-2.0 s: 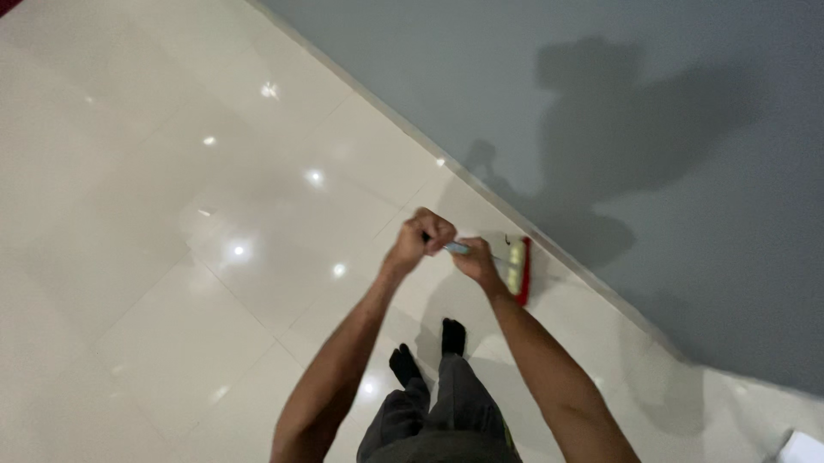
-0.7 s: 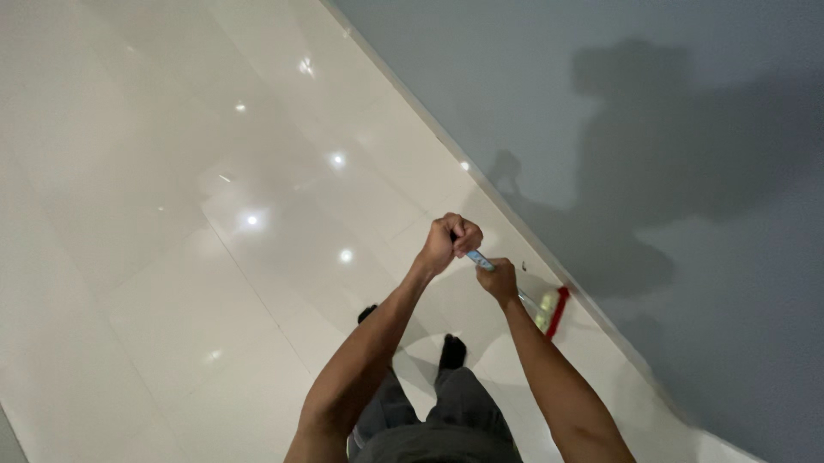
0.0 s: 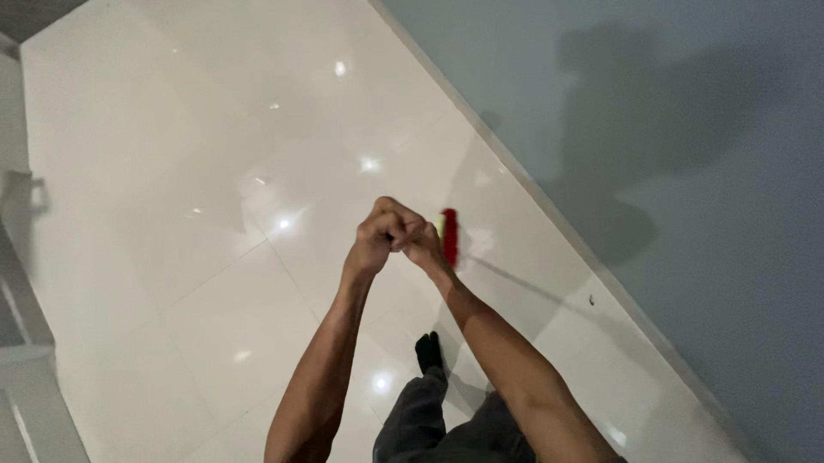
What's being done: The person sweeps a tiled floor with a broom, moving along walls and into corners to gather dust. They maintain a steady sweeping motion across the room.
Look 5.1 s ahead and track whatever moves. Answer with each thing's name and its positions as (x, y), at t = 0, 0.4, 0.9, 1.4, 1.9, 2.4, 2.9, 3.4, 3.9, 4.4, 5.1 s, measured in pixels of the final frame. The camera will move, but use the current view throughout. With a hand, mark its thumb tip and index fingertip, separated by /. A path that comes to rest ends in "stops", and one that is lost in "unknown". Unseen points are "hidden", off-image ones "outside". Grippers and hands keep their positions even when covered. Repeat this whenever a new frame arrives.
broom with red bristles and patterned handle: (442, 235) (409, 271) (531, 351) (432, 285) (322, 195) (384, 314) (409, 387) (308, 248) (246, 276) (349, 412) (231, 345)
left hand: (395, 233)/(381, 235) (406, 232)/(398, 238) (500, 252)/(493, 276) (419, 234)/(409, 248) (340, 221)/(326, 223) (322, 223)/(314, 248) (375, 303)/(361, 318) (324, 273)/(309, 273) (222, 230)/(217, 253) (300, 320)/(285, 338) (227, 338)/(214, 334)
right hand: (399, 239)/(399, 236) (402, 227)/(400, 224) (491, 294)/(505, 311) (414, 247)/(422, 260) (344, 198)/(337, 204) (369, 267)/(390, 283) (399, 320)/(411, 341) (317, 255)/(321, 244) (278, 233)/(277, 233) (351, 345)/(366, 363) (259, 306)/(266, 291)

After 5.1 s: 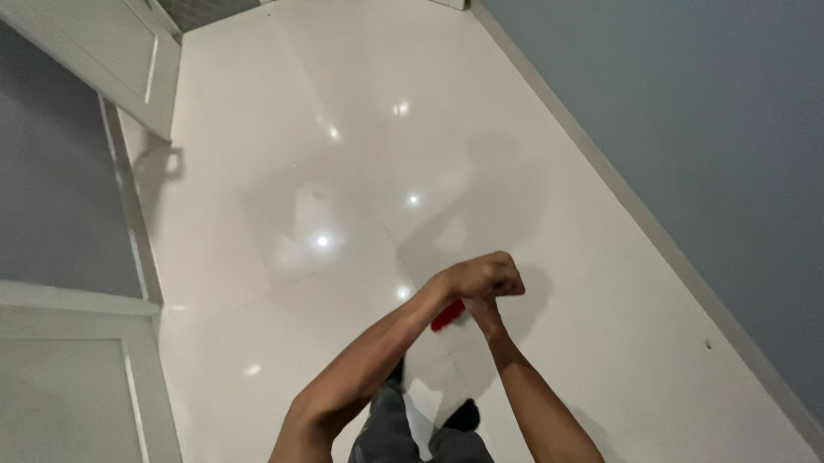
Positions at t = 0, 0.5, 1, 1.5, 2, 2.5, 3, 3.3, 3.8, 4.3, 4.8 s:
broom with red bristles and patterned handle: (453, 310) (404, 222) (424, 341) (393, 381) (336, 219) (346, 297) (356, 386) (322, 365) (277, 265) (280, 197) (308, 324)
left hand: (509, 290)/(491, 286) (449, 264)/(429, 265) (418, 236)/(399, 253) (397, 300)/(379, 303) (369, 251)/(375, 250) (326, 209)/(309, 214) (357, 275)/(340, 286) (335, 323)/(322, 314) (269, 259)/(263, 242) (288, 215)/(282, 201) (308, 216)/(293, 221)
right hand: (451, 284)/(454, 272) (421, 233)/(416, 230) (418, 297)/(436, 316) (402, 331)/(405, 350) (354, 229)/(361, 227) (348, 221)/(358, 230) (369, 342)/(371, 356) (352, 343)/(360, 357) (328, 261)/(331, 260) (332, 217)/(337, 221) (343, 289)/(345, 302)

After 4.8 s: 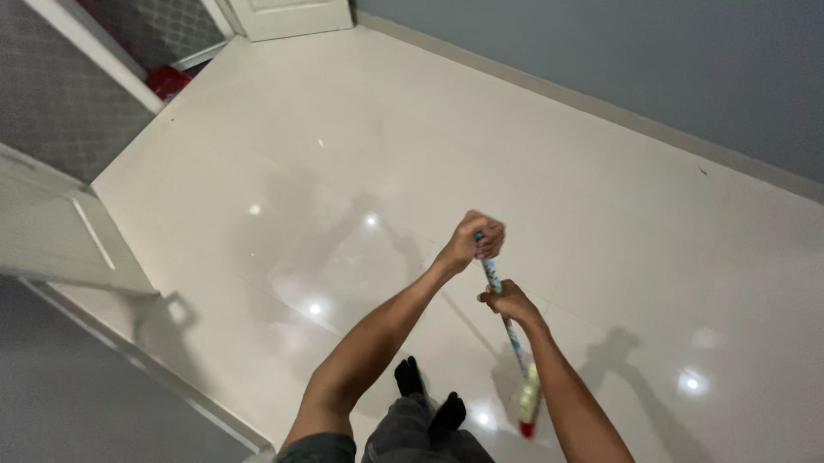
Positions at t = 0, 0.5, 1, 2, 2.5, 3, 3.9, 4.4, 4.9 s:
broom with red bristles and patterned handle: (511, 332) (494, 330) (355, 238) (493, 399) (401, 327) (330, 226) (408, 362) (338, 305) (258, 190)
left hand: (490, 228)/(474, 243) (453, 269)/(436, 278) (391, 278)/(377, 274) (456, 311)/(442, 316) (413, 312)/(393, 312) (340, 274)/(330, 270) (387, 275)/(371, 285) (318, 244)/(301, 243) (277, 235)/(264, 230)
right hand: (481, 295)/(492, 305) (446, 303)/(450, 309) (361, 266)/(363, 267) (454, 351)/(460, 358) (393, 310)/(395, 306) (334, 254)/(337, 245) (403, 331)/(405, 342) (348, 275)/(351, 286) (290, 220)/(288, 223)

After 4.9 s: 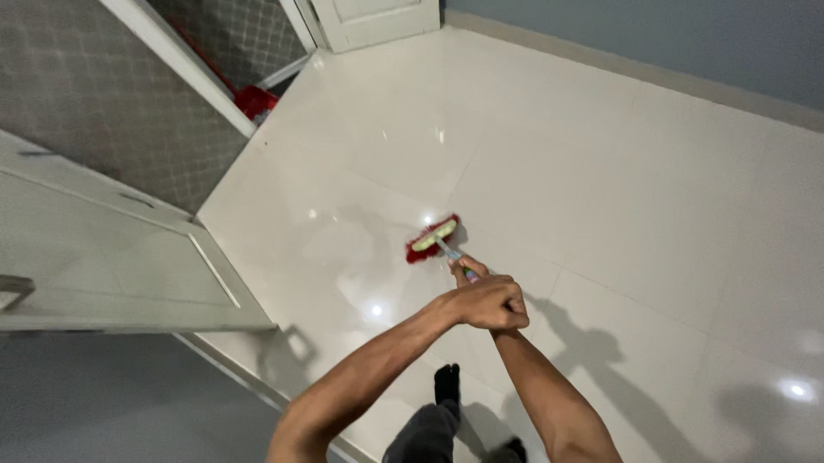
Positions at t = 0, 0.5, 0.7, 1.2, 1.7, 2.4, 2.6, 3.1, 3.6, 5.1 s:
broom with red bristles and patterned handle: (449, 252) (520, 355) (557, 430) (514, 411) (393, 258) (462, 365) (497, 427) (435, 372) (317, 231) (425, 256)
left hand: (513, 321)/(495, 314) (540, 263)/(518, 274) (554, 304)/(537, 317) (519, 334)/(499, 335) (436, 284)/(416, 280) (453, 283)/(436, 288) (484, 331)/(466, 338) (416, 286)/(400, 287) (329, 248)/(314, 236) (444, 204)/(427, 199)
right hand: (467, 276)/(464, 278) (502, 299)/(506, 305) (533, 365)/(545, 366) (499, 357)/(507, 372) (411, 263)/(409, 262) (463, 316)/(469, 328) (489, 370)/(498, 377) (431, 318)/(436, 333) (338, 238)/(346, 238) (429, 238)/(436, 244)

